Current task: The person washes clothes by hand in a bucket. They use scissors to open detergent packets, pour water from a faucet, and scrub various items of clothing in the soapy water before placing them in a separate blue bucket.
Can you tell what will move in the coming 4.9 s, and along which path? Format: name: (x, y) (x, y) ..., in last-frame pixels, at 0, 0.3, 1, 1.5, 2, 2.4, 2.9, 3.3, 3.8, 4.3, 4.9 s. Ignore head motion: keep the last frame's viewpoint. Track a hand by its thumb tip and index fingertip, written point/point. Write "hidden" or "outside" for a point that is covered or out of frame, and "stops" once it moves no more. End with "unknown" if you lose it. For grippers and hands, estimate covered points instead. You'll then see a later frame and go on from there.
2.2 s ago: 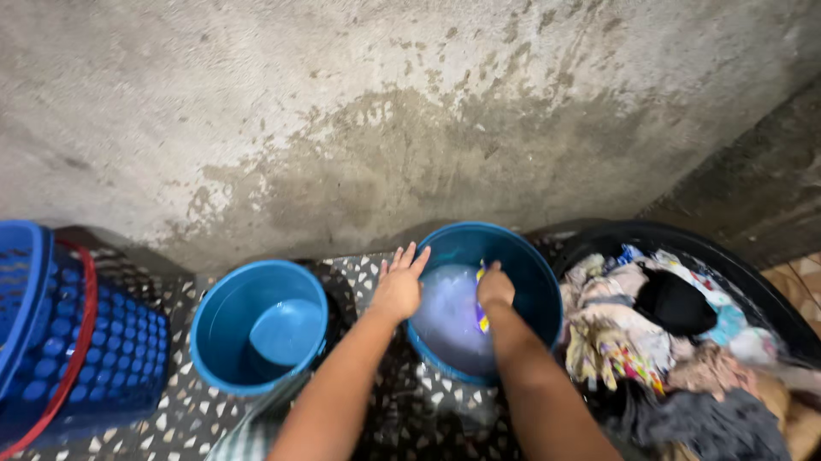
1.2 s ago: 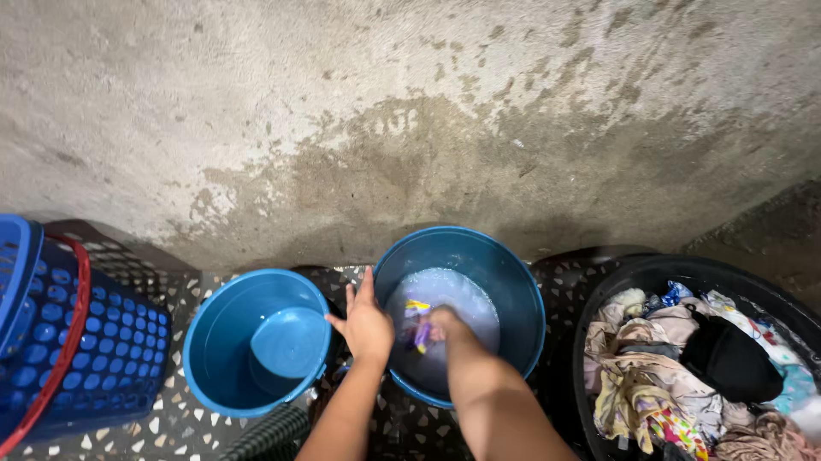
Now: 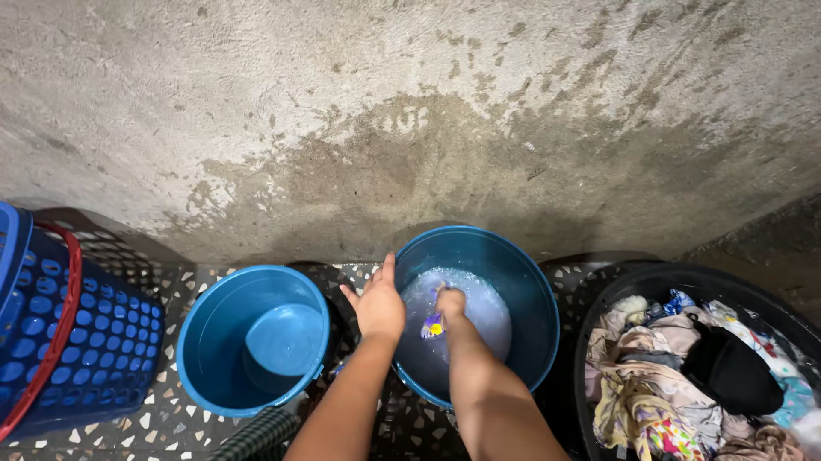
purple detergent packet: (434, 323) (433, 327) (433, 338) (432, 326) (505, 324) stops
black garment: (732, 371) (732, 371) (732, 371) (732, 371) (732, 371) (720, 366) (665, 420) (580, 360) (573, 361) (567, 362) (588, 389)
left hand: (386, 293)/(387, 253) (384, 294)/(387, 253) (386, 295)/(387, 255) (386, 292)/(387, 250) (385, 276)/(374, 241) (613, 363)/(634, 324) (620, 426)/(665, 373) (555, 361)/(550, 343) (674, 428)/(716, 384) (601, 329)/(591, 300) (568, 402)/(564, 370)
right hand: (438, 286)/(434, 287) (448, 296)/(445, 298) (437, 310)/(432, 313) (422, 314)/(420, 321) (592, 325)/(592, 318) (712, 378)/(779, 396) (645, 435)/(649, 406) outside/(669, 449) outside/(656, 452) outside/(695, 453) (666, 420)/(711, 405)

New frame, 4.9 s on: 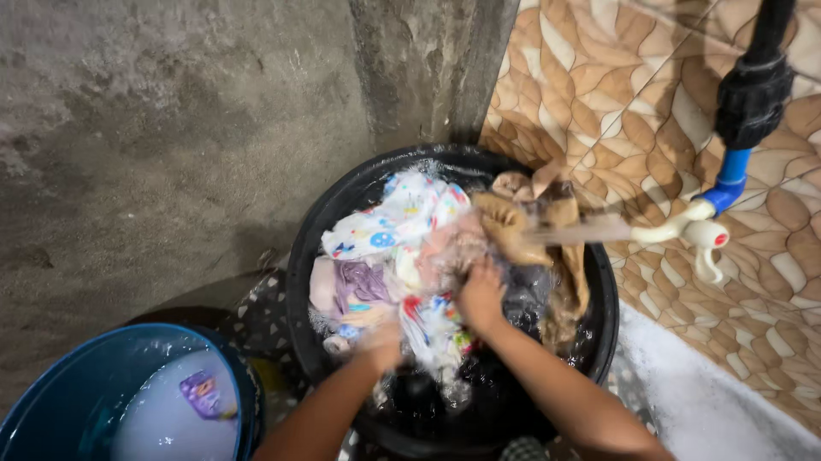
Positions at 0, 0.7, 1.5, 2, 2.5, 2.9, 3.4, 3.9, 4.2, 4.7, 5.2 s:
black garment: (403, 327) (429, 344) (413, 362) (412, 337) (409, 333) (411, 336) (425, 357) (400, 334) (430, 370) (414, 307) (417, 368)
left hand: (405, 349)/(389, 325) (432, 365)/(425, 308) (397, 342)/(399, 340) (413, 351)/(411, 348) (387, 310)/(391, 308) (398, 314)/(380, 319) (402, 314)/(401, 314) (378, 307)/(394, 305) (424, 348)/(418, 356) (396, 298)/(370, 293) (414, 359)/(409, 343)
right hand: (461, 292)/(473, 250) (486, 313)/(461, 283) (428, 352)/(434, 346) (405, 336)/(404, 351) (399, 320)/(399, 317) (411, 311)/(417, 315) (431, 333)/(426, 343) (393, 310)/(400, 295) (425, 365)/(436, 365) (430, 326)/(434, 313) (435, 370)/(429, 354)

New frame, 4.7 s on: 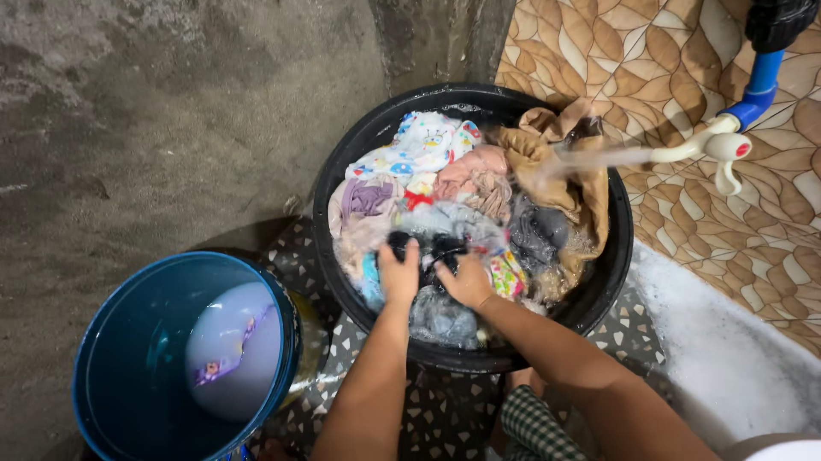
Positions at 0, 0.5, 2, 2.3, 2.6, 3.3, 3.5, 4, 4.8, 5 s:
black garment: (427, 256) (431, 310) (440, 287) (434, 289) (428, 292) (459, 199) (428, 211) (447, 238) (213, 259) (236, 342)
left hand: (410, 245)/(385, 243) (428, 299)/(423, 288) (420, 266)/(403, 252) (430, 296)/(417, 287) (421, 293)/(411, 292) (411, 217)/(403, 215) (388, 205)/(413, 200) (430, 217)/(425, 207) (214, 237)/(153, 250) (259, 252)/(214, 256)
right hand: (442, 272)/(446, 262) (448, 312)/(442, 299) (451, 253)/(460, 244) (433, 308)/(428, 294) (448, 291)/(432, 278) (492, 186)/(498, 164) (454, 204)/(456, 176) (455, 201)/(438, 206) (467, 175)/(448, 190) (502, 183)/(488, 191)

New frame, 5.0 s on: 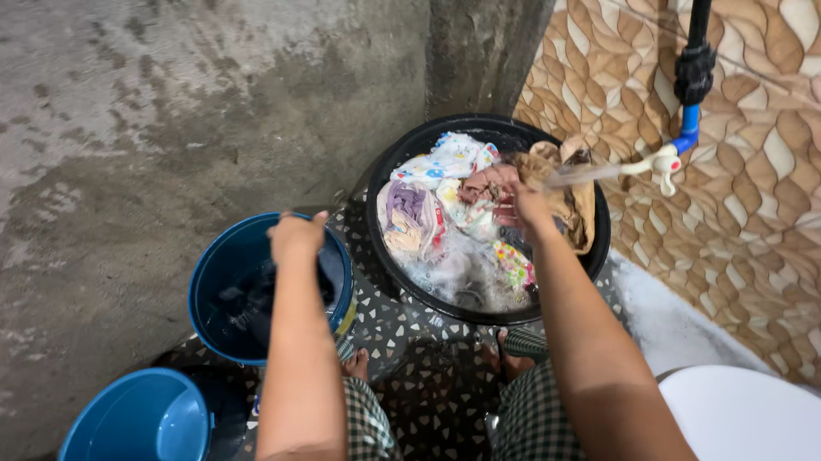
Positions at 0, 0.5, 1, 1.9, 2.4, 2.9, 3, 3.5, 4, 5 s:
gray garment: (540, 230) (540, 230) (515, 243) (497, 193) (496, 236) (497, 233) (496, 229) (519, 228) (468, 198) (493, 231)
left hand: (324, 215)/(287, 216) (429, 226)/(408, 205) (430, 228)/(414, 209) (425, 200)/(407, 179) (423, 237)/(420, 207) (473, 244)/(456, 232) (475, 254)/(457, 240) (453, 282)/(453, 274) (470, 218)/(470, 205) (468, 301)/(458, 298)
right hand: (514, 181)/(502, 188) (501, 251)/(508, 261) (489, 272)/(495, 258) (621, 125)/(617, 143) (570, 203)/(578, 213) (490, 239)/(501, 241) (499, 232)/(510, 232) (496, 262)/(497, 253) (447, 220)/(454, 209) (453, 268)/(443, 246)

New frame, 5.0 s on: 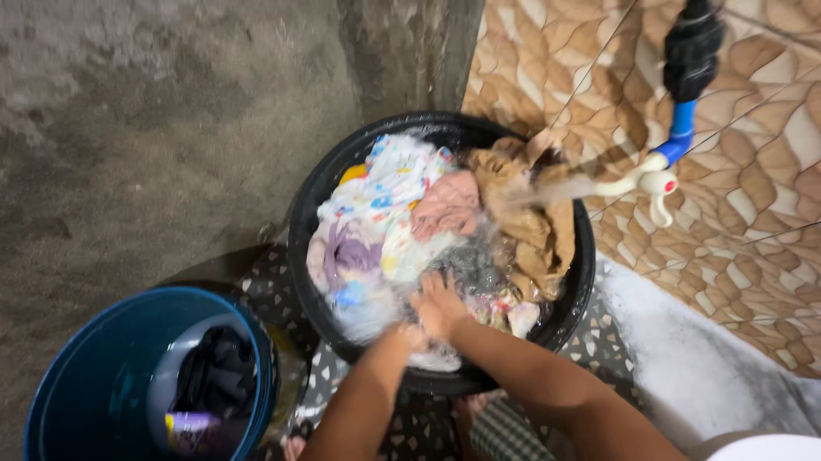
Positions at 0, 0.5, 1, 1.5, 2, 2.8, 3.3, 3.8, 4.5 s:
gray garment: (459, 275) (451, 296) (443, 271) (434, 213) (435, 243) (342, 260) (241, 373) (234, 360) (234, 360)
dusty pink garment: (446, 205) (446, 205) (446, 205) (446, 205) (446, 205) (446, 205) (485, 260) (465, 235) (425, 287)
left hand: (441, 346)/(431, 339) (433, 333)/(421, 323) (443, 323)/(395, 269) (423, 214)/(400, 186) (404, 215)/(410, 208) (314, 239)/(322, 231) (214, 317)/(206, 315) (434, 252)/(415, 218) (413, 291)/(408, 251)
right hand: (419, 310)/(407, 286) (451, 311)/(444, 285) (459, 241)/(443, 226) (476, 217)/(462, 223) (461, 219)/(467, 197) (389, 298)/(386, 251) (464, 269)/(479, 248) (501, 218)/(467, 194) (457, 273)/(485, 244)

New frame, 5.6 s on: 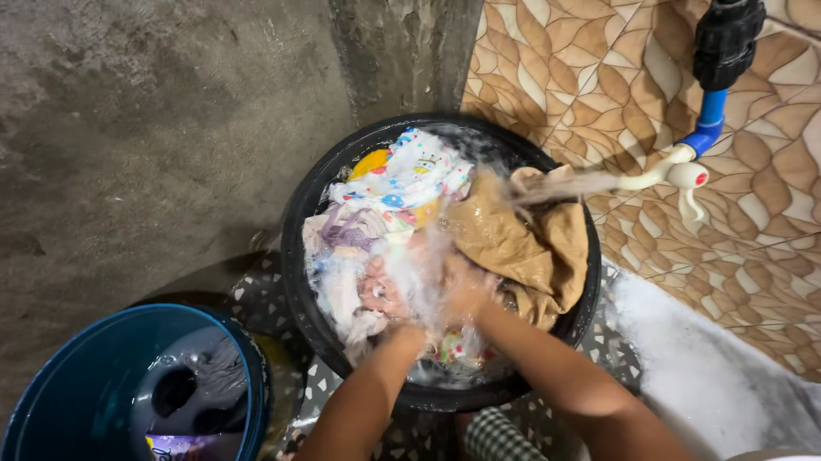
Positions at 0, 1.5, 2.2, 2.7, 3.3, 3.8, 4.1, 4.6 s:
dusty pink garment: (404, 284) (426, 269) (433, 285) (414, 286) (436, 283) (434, 302) (455, 306) (417, 291)
left hand: (440, 302)/(430, 276) (427, 269)/(421, 246) (431, 311)/(431, 303) (377, 250)/(392, 252) (328, 227)/(305, 218) (406, 274)/(394, 268) (436, 320)/(425, 309) (383, 308)/(366, 293)
right hand: (445, 295)/(451, 271) (475, 284)/(481, 272) (471, 302)/(471, 273) (463, 262)/(458, 244) (547, 207)/(550, 195) (445, 263)/(459, 236) (458, 262)/(471, 237) (435, 317)/(435, 289)

